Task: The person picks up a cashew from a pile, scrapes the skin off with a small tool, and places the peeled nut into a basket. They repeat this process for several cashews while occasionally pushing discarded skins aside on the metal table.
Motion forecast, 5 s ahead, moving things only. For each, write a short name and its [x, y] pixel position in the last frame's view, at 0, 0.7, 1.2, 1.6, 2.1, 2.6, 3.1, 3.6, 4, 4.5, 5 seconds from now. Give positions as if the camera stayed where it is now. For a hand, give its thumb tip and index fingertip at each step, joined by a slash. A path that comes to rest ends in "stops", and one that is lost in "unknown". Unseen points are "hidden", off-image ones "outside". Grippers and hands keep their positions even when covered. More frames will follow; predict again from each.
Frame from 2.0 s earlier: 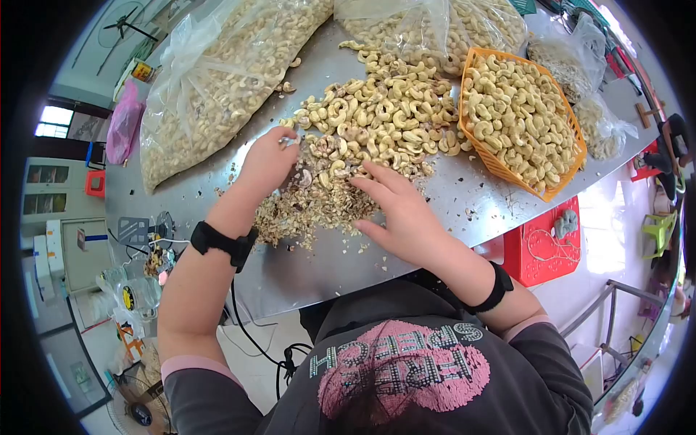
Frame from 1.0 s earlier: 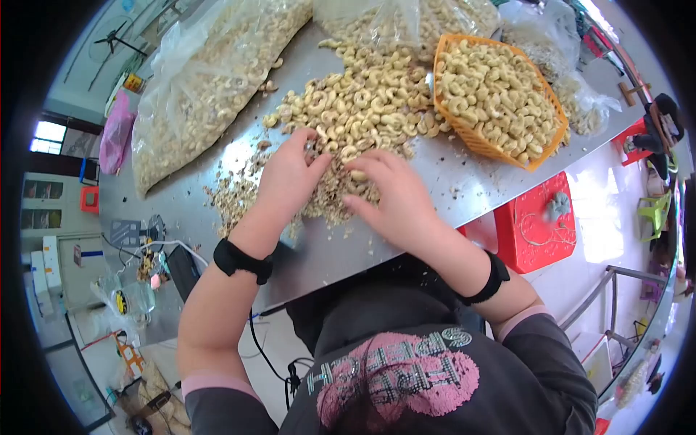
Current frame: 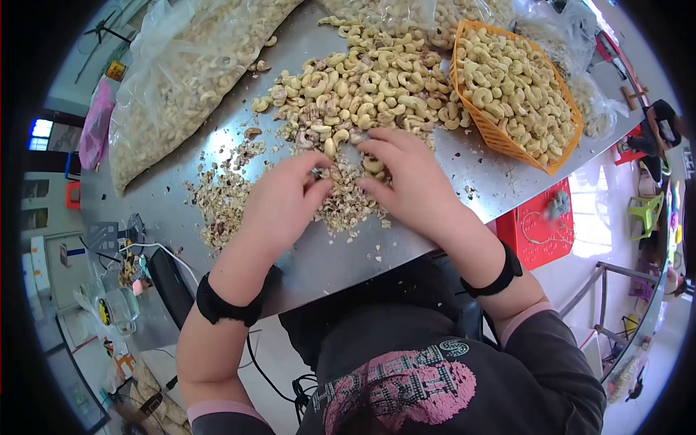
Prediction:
small peeling knife with wooden handle: [318, 173] [319, 144] [323, 134] [283, 164] [253, 244] [236, 276] [202, 316] [209, 314] [217, 311] [230, 307] [259, 282]
left hand: [329, 184]/[323, 168] [337, 157]/[322, 147] [344, 146]/[324, 141] [305, 173]/[295, 173] [270, 249]/[267, 239] [251, 280]/[251, 268] [219, 318]/[218, 306] [163, 350]/[164, 339] [144, 357]/[144, 343] [246, 312]/[249, 293] [280, 290]/[281, 275]

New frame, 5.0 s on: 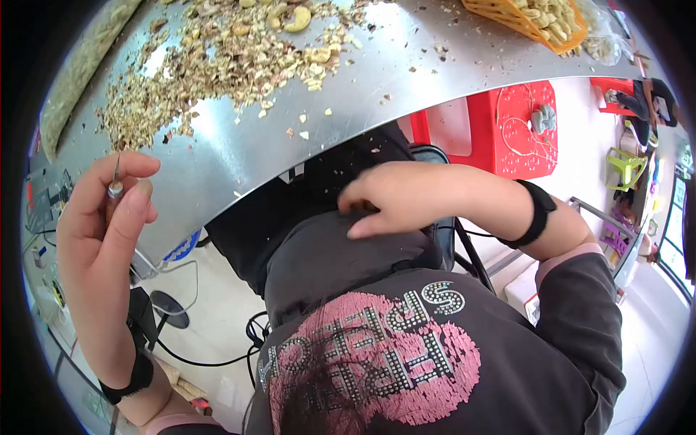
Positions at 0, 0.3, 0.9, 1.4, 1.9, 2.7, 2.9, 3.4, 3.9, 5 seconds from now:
small peeling knife with wooden handle: [114, 190] [92, 210] [94, 225] [96, 219] [142, 99] [159, 130] [156, 130] [200, 128] [191, 116] [193, 123]
pale cashew nut: [298, 18] [298, 18] [298, 18] [298, 18] [298, 18] [316, 29] [292, 29] [245, 102] [243, 107] [238, 102]
left hand: [141, 196]/[148, 174] [116, 206]/[124, 181] [113, 221]/[118, 194] [114, 215]/[119, 189] [164, 98]/[174, 87] [183, 136]/[193, 116] [173, 135]/[186, 118] [190, 144]/[199, 69] [174, 124]/[211, 74] [179, 127]/[218, 73]
right hand: [358, 221]/[352, 197] [345, 232]/[334, 202] [359, 146]/[354, 111] [402, 181]/[393, 143] [321, 163]/[314, 118] [316, 31]/[315, 11] [291, 19]/[292, 25] [233, 51]/[224, 90] [242, 57]/[217, 89] [233, 114]/[242, 94]

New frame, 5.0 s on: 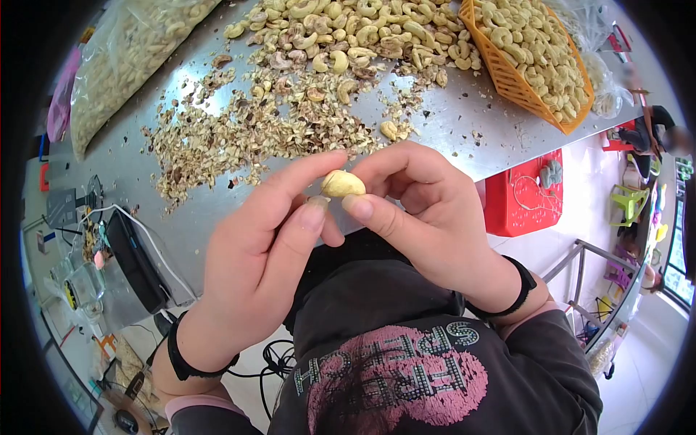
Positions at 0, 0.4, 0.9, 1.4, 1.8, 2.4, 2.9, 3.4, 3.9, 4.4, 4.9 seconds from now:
small peeling knife with wooden handle: [316, 202] [311, 202] [311, 197] [298, 181] [278, 171] [288, 199] [263, 204] [262, 200] [272, 199] [292, 199] [310, 214]
pale cashew nut: [343, 185] [346, 185] [433, 111] hidden hidden hidden hidden hidden hidden hidden hidden
pale cashew nut: [339, 62] [339, 62] [339, 62] [339, 62] [339, 62] [339, 62] [339, 62] [362, 83] [372, 64] [336, 158] [345, 179]
left hand: [309, 206]/[333, 160] [305, 207]/[328, 163] [312, 204]/[344, 176] [292, 189]/[323, 165] [274, 181]/[303, 159] [284, 209]/[313, 188] [260, 212]/[291, 191] [260, 209]/[290, 188] [269, 208]/[299, 188] [282, 203]/[303, 153] [303, 223]/[306, 138]
right hand: [355, 204]/[355, 185] [364, 204]/[356, 183] [460, 133]/[453, 115] [568, 80]/[577, 74] [421, 104]/[430, 84] [360, 118]/[360, 75] [347, 108]/[344, 66] [360, 93]/[361, 75] [384, 67]/[387, 52] [362, 161]/[347, 140] [379, 177]/[356, 163]

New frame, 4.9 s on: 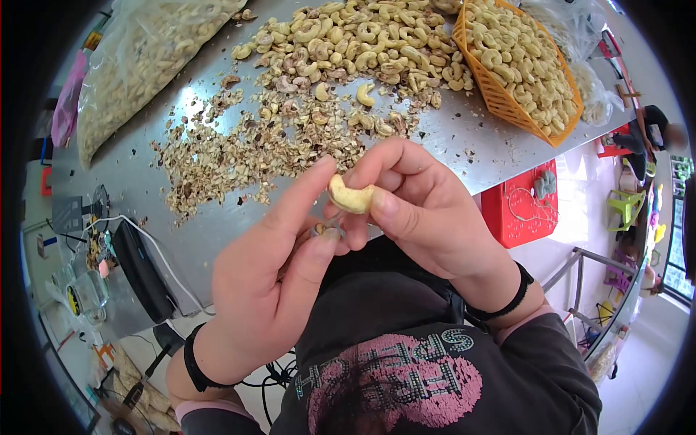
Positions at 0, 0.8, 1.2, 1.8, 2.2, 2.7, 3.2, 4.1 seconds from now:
small peeling knife with wooden handle: [321, 228] [321, 226] [320, 225] [319, 228] [315, 233] [315, 227] [333, 235] [311, 213]
pale cashew nut: [350, 198] [350, 212] [350, 208] [352, 221] [353, 229] [357, 212] [359, 212] [343, 220]
left hand: [314, 236]/[317, 163] [324, 233]/[332, 174] [326, 229]/[336, 174] [316, 238]/[335, 183] [320, 246]/[340, 189] [319, 237]/[334, 182] [336, 246]/[350, 184] [304, 218]/[333, 188]
right hand: [380, 197]/[360, 184] [368, 223]/[363, 204] [367, 221]/[364, 201] [374, 234]/[370, 211] [376, 241]/[370, 219] [378, 212]/[372, 205] [364, 223]/[370, 205] [359, 236]/[359, 213]

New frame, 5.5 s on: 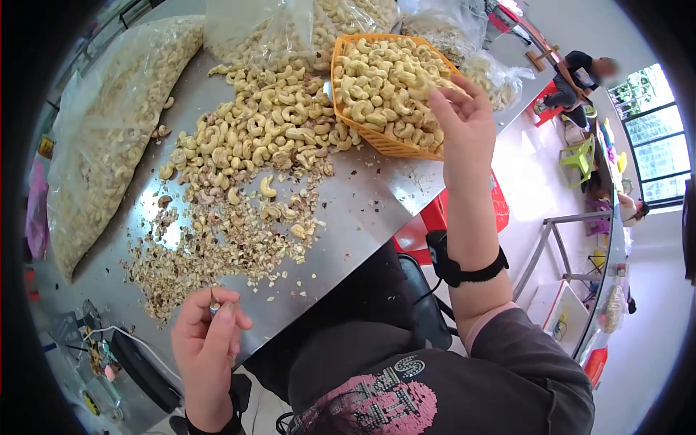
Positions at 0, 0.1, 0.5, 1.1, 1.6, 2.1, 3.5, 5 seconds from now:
small peeling knife with wooden handle: [214, 307] [208, 304] [168, 277] [196, 186] [225, 141] [221, 132] [275, 265] [285, 289]
cashew nut with patches of skin: hidden hidden hidden hidden hidden hidden [307, 244] [311, 274]
left hand: [225, 306]/[230, 295] [218, 304]/[222, 292] [177, 277]/[182, 269] [211, 189]/[209, 179] [243, 155]/[235, 139] [238, 136]/[225, 136] [280, 276]/[276, 235] [293, 303]/[296, 253]
right hand: [437, 90]/[445, 85] [431, 96]/[439, 88] [358, 170]/[360, 154] [365, 207]/[366, 193] [369, 200]/[369, 187] [370, 197]/[370, 185] [324, 244]/[301, 227] [326, 262]/[295, 256]

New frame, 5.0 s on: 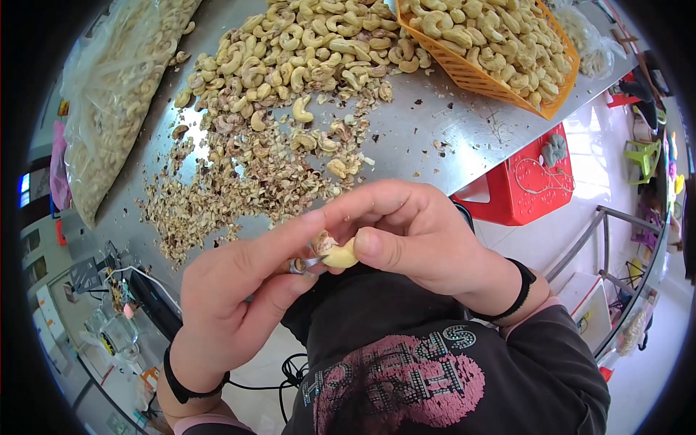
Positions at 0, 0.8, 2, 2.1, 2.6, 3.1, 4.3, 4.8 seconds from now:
small peeling knife with wooden handle: [299, 264] [295, 267] [274, 244] [273, 240] [269, 231] [296, 246] [286, 240] [299, 260]
cashew nut with patches of skin: [337, 252] [332, 258] [326, 262] [325, 254] [324, 229] [320, 230] [327, 239] [329, 255]
left hand: [310, 279]/[318, 215] [298, 284]/[314, 233] [285, 263]/[285, 210] [277, 257]/[274, 201] [270, 253]/[275, 201] [298, 264]/[294, 200] [283, 257]/[295, 212] [296, 268]/[313, 222]
right hand: [361, 240]/[317, 218] [352, 249]/[313, 227] [330, 299]/[321, 237] [337, 284]/[319, 228] [350, 206]/[325, 206] [346, 225]/[331, 210] [348, 250]/[345, 227] [348, 266]/[345, 243]

